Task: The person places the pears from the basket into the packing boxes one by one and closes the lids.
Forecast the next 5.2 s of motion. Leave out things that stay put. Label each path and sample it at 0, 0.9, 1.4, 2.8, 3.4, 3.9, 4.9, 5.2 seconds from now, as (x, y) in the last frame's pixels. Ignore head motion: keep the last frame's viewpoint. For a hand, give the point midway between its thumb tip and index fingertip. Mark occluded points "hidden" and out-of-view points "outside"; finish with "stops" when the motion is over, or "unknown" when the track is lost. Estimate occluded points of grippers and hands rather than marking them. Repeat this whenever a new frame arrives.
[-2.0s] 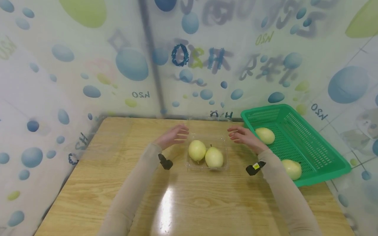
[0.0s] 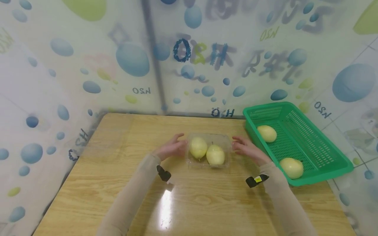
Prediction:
left hand: (182, 138) (184, 148) (185, 152) (186, 150) stops
right hand: (229, 141) (227, 149) (227, 154) stops

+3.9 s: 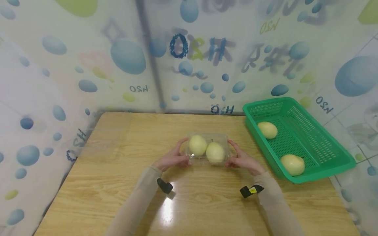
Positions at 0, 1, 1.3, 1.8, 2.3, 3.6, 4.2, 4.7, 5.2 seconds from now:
clear plastic box with two pears: (207, 149) (207, 149) (207, 149) (207, 149) (207, 149) (204, 148) (195, 144) (191, 139) (186, 133)
left hand: (185, 149) (185, 147) (185, 147) (185, 148) (185, 149) (189, 150) (183, 145) (177, 140) (173, 134)
right hand: (225, 149) (225, 150) (226, 150) (225, 151) (225, 152) (217, 152) (206, 146) (197, 141) (191, 135)

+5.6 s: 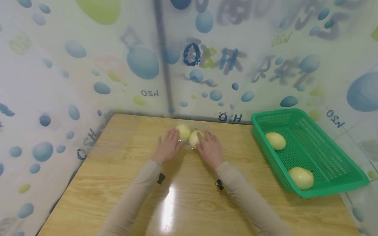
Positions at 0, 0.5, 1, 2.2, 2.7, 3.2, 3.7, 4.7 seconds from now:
clear plastic box with two pears: (191, 136) (189, 130) (189, 127) (190, 123) stops
empty clear plastic clamshell box: (115, 141) (115, 141) (115, 141) (115, 141) (113, 142) (113, 142) (114, 143) (123, 142)
left hand: (177, 135) (159, 132) (132, 131) (90, 138) (90, 143) (84, 144) (82, 147) (95, 150)
right hand: (194, 138) (192, 132) (192, 128) (193, 124) (195, 124) (198, 137) (196, 148) (205, 153)

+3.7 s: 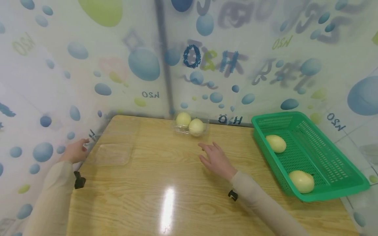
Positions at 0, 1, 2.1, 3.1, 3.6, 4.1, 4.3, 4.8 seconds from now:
empty clear plastic clamshell box: (115, 144) (123, 143) (137, 146) (151, 158) (154, 161) (157, 165) (162, 167) (181, 171)
left hand: (83, 147) (95, 151) (111, 148) (125, 159) (130, 161) (135, 159) (139, 160) (159, 163)
right hand: (196, 150) (205, 155) (214, 160) (219, 162) (222, 164) (224, 164) (225, 164) (228, 163)

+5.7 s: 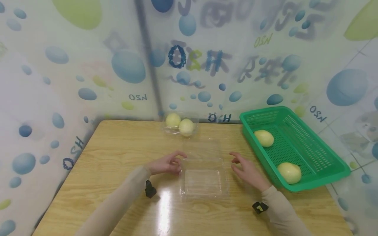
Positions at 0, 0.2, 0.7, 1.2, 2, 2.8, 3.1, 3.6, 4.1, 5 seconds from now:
yellow pear: (289, 173) (289, 173) (289, 173) (289, 173) (289, 173) (289, 173) (289, 173) (289, 170) (288, 167) (288, 162)
right hand: (227, 160) (228, 160) (235, 155) (245, 150) (259, 156) (269, 161) (284, 163) unknown

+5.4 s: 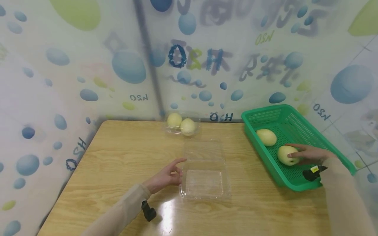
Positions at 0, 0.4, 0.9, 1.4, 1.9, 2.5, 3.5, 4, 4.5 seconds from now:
yellow pear: (288, 155) (289, 150) (286, 146) (285, 147) (285, 142) (286, 136) (280, 132) (269, 134) (254, 140)
right hand: (285, 152) (285, 146) (280, 144) (278, 145) (277, 143) (276, 137) (271, 132) (260, 135) (246, 142)

